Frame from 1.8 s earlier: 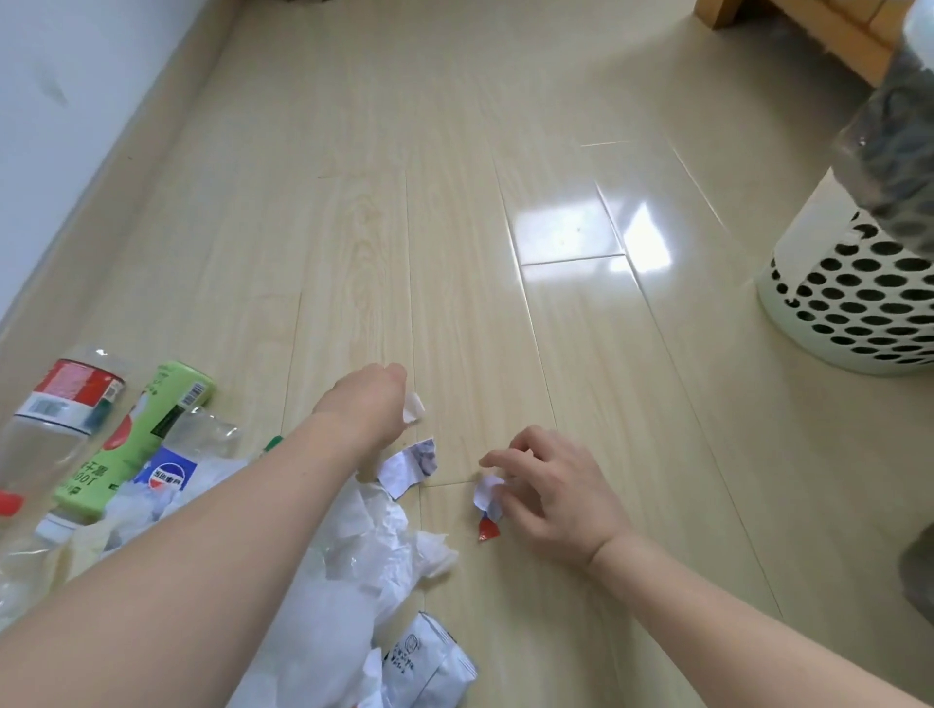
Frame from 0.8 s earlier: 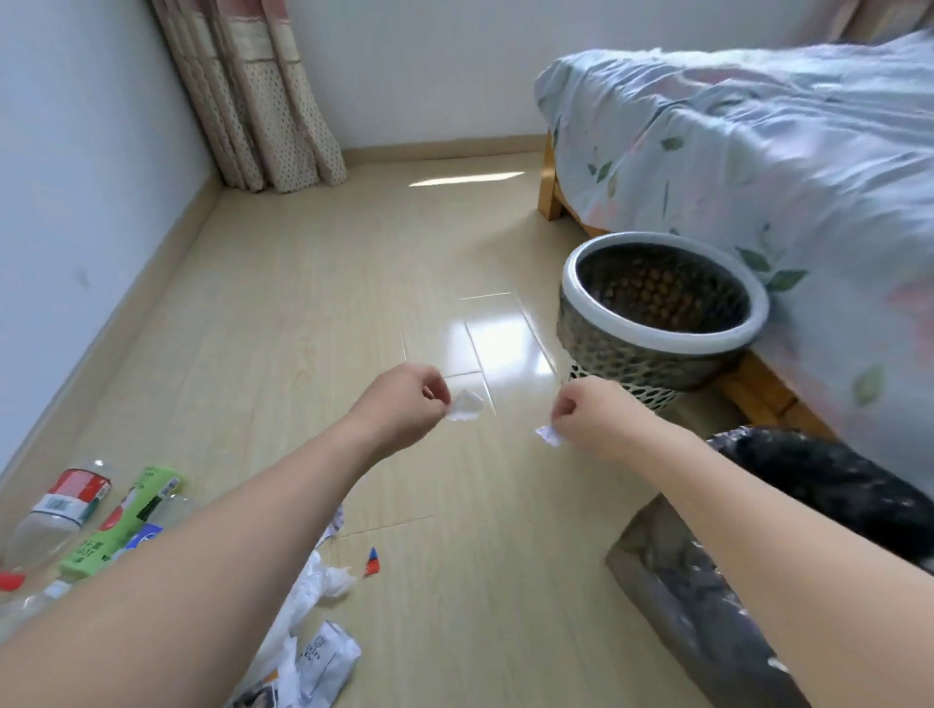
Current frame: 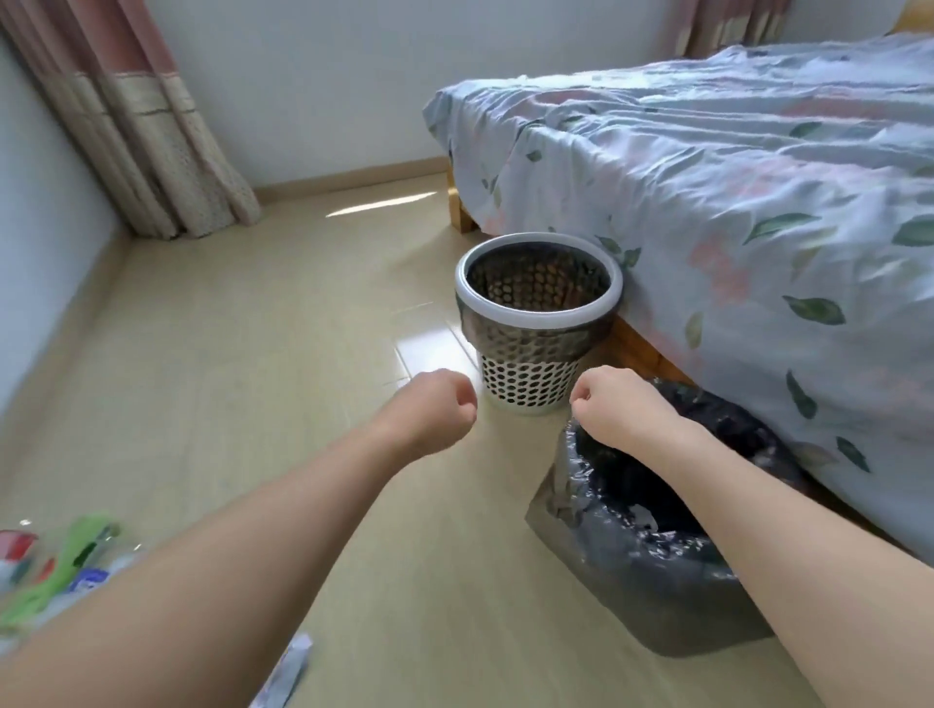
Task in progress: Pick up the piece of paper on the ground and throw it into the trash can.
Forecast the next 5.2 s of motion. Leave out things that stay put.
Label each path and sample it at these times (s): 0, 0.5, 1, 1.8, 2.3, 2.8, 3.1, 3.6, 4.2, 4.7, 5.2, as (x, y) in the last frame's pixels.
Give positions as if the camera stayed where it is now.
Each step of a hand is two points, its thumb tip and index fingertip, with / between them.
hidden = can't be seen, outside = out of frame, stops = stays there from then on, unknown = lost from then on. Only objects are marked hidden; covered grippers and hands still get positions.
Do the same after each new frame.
lavender printed paper scrap: (262, 542) (262, 542) (274, 530) (274, 523) (467, 385) hidden hidden hidden hidden hidden hidden
red and blue scrap: (310, 563) (310, 563) (308, 566) (318, 533) (540, 382) hidden hidden hidden hidden hidden hidden
flat grey-white paper packet: (289, 669) (289, 669) (289, 669) (289, 669) (289, 669) (289, 669) (289, 669) (269, 686) (327, 622) (432, 440) (668, 510)
crumpled lavender paper scrap: hidden outside outside outside outside outside outside outside (317, 637) (362, 510) hidden
left hand: (462, 405)/(476, 414) (176, 503)/(191, 503) (260, 519)/(252, 526) (265, 508)/(261, 525) (472, 387)/(467, 392) (548, 415)/(552, 416) (252, 463)/(266, 460) outside outside (340, 508)/(345, 509) (542, 432)/(556, 427)
right hand: (583, 397)/(572, 405) (306, 482)/(294, 479) (306, 564)/(309, 549) (320, 536)/(322, 539) (541, 391)/(545, 396) (644, 409)/(637, 414) (343, 458)/(341, 458) (271, 684)/(260, 638) (330, 618)/(337, 612) (439, 434)/(440, 430) (655, 425)/(658, 435)

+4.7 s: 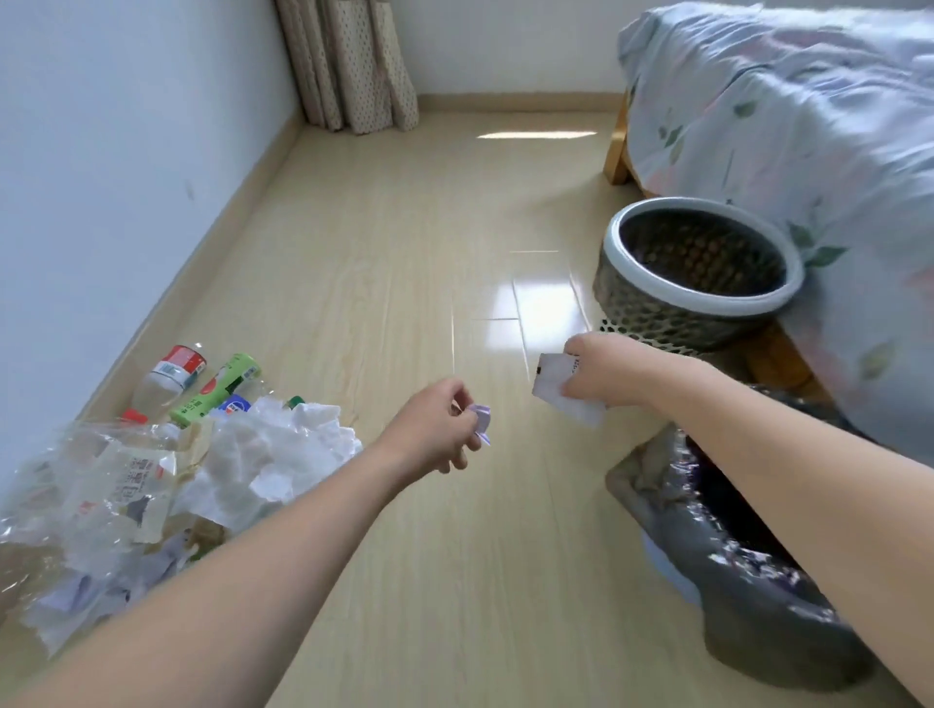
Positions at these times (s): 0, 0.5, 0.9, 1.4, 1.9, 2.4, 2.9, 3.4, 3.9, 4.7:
flat grey-white paper packet: (562, 384) (793, 539) hidden hidden hidden hidden hidden hidden hidden hidden
long green wrapper: (227, 587) (227, 587) (227, 587) (227, 587) (257, 532) (297, 461) (839, 463) hidden hidden hidden
torn colour-printed paper strip: hidden hidden hidden hidden (108, 568) (199, 468) (786, 445) hidden hidden hidden
small purple-marked paper scrap: hidden hidden hidden hidden hidden hidden hidden hidden (23, 678) (66, 635)
small off-white paper scrap: hidden hidden hidden hidden hidden hidden hidden hidden (120, 589) (157, 551)
left hand: (468, 414)/(471, 417) (682, 414)/(696, 414) (169, 413)/(188, 413) (139, 570)/(136, 560) (107, 572)/(82, 588) (174, 456)/(170, 453) (756, 417)/(748, 407) (432, 382)/(444, 391) (10, 641)/(15, 644) (87, 620)/(73, 638)
right hand: (572, 380)/(573, 378) (813, 450)/(812, 461) (344, 408)/(343, 394) (209, 587)/(224, 577) (208, 559)/(207, 558) (298, 440)/(292, 433) (854, 422)/(849, 425) (608, 396)/(604, 399) (126, 592)/(134, 583) (198, 546)/(188, 563)

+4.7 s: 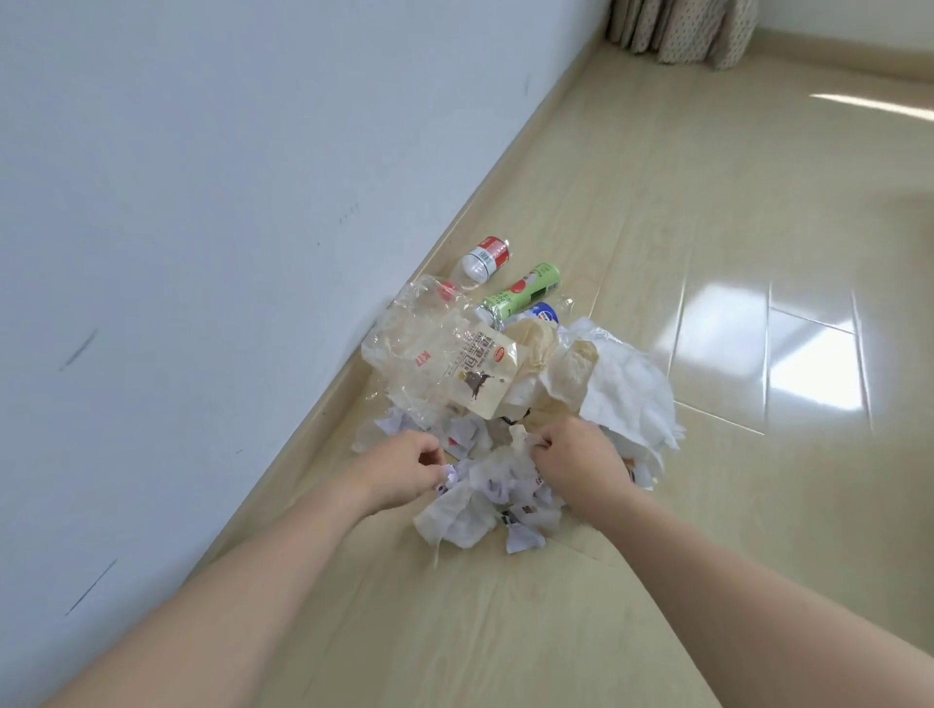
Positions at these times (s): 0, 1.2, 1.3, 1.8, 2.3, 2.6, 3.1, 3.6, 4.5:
crumpled white tissue: (455, 517) (455, 517) (455, 517) (455, 517) (449, 512) (454, 462) outside outside hidden
pale lavender paper scrap: hidden hidden hidden hidden (505, 490) (538, 485) outside outside hidden
left hand: (448, 468)/(437, 478) outside outside (459, 490)/(447, 489) (428, 491)/(415, 511) (449, 444)/(437, 457) outside outside (477, 477)/(480, 483)
right hand: (551, 448)/(560, 463) outside outside (560, 491)/(550, 480) (521, 490)/(514, 493) (561, 456)/(550, 462) outside outside (589, 521)/(586, 529)

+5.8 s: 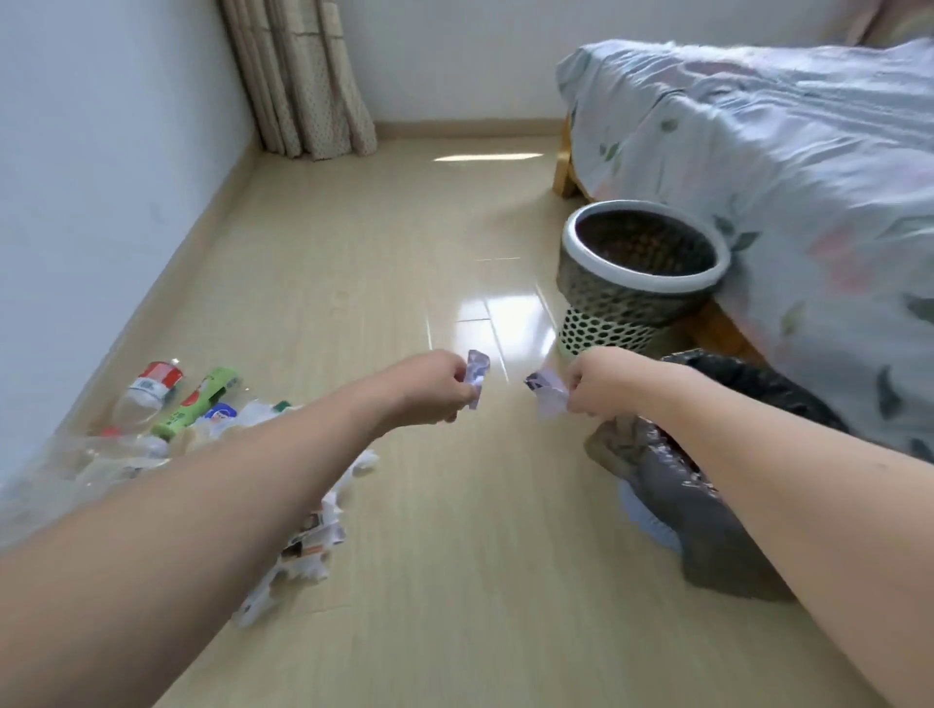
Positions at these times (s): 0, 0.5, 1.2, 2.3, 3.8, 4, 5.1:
dark blue wrapper strip: (162, 641) (162, 641) (162, 641) hidden (278, 507) (315, 511) (336, 482)
thin white paper scrap: hidden hidden hidden (266, 598) (460, 443) (463, 442) (418, 458)
left hand: (477, 382)/(463, 407) (713, 408)/(694, 418) (116, 655)/(118, 662) (174, 605)/(173, 580) (278, 485)/(292, 494) (312, 486)/(319, 493) (311, 471)/(316, 484)
right hand: (578, 399)/(578, 405) (772, 411)/(776, 416) (257, 589)/(254, 579) (291, 598)/(284, 604) (470, 446)/(480, 457) (475, 447)/(481, 455) (433, 461)/(434, 467)

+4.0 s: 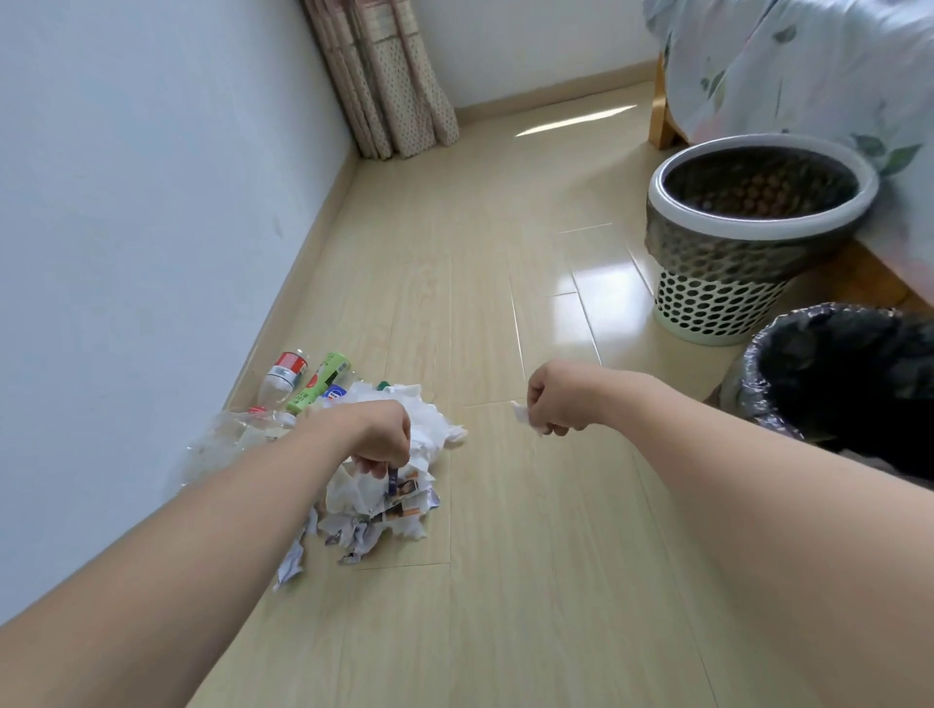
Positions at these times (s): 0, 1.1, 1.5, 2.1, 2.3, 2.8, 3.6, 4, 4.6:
dark blue wrapper strip: (393, 479) (411, 454) (650, 356) hidden hidden hidden hidden hidden hidden
thin white paper scrap: (521, 415) (481, 431) (710, 357) hidden hidden hidden hidden hidden hidden
small white tissue bit: hidden hidden (579, 413) (579, 413) hidden hidden hidden (777, 350) hidden
folded lavender paper scrap: hidden hidden hidden hidden hidden hidden (319, 524) (695, 334) hidden
left hand: (388, 456)/(395, 463) (389, 444)/(394, 455) (623, 356)/(630, 365) (525, 369)/(530, 382) (428, 479)/(433, 493) (321, 582)/(328, 592) (324, 529)/(303, 543) (682, 344)/(679, 363) (559, 356)/(563, 362)
right hand: (533, 420)/(540, 428) (496, 434)/(497, 440) (737, 358)/(725, 360) (639, 353)/(624, 343) (528, 449)/(519, 432) (474, 515)/(472, 517) (384, 498)/(385, 506) (772, 332)/(760, 346) (671, 352)/(656, 342)

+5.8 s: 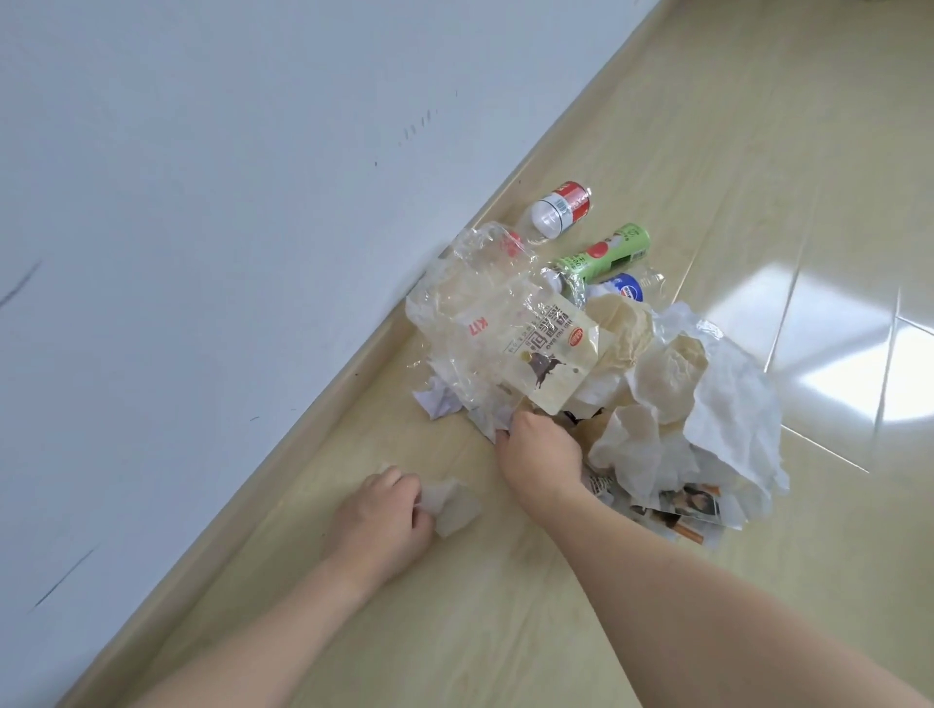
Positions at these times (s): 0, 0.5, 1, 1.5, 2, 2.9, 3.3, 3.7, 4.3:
thin white tissue piece: (450, 505) (463, 505) (787, 617) outside outside hidden hidden hidden hidden
crumpled printed paper scrap: hidden (527, 479) outside outside outside hidden hidden hidden hidden
torn white tissue fragment: hidden hidden hidden hidden outside outside (633, 591) (586, 534) (712, 616)
pale angular paper scrap: hidden (510, 427) (510, 427) (510, 427) (510, 427) (510, 427) (510, 427) (510, 427) (523, 531)
left hand: (419, 496)/(413, 501) (436, 484)/(429, 493) (824, 578)/(815, 576) outside outside (857, 558)/(836, 556) (473, 511)/(472, 513) (496, 476)/(507, 425) (504, 500)/(505, 502)
right hand: (512, 425)/(517, 430) (536, 477)/(557, 497) outside outside outside (922, 585)/(916, 565) (647, 566)/(614, 559) (601, 514)/(578, 519) (699, 581)/(685, 591)

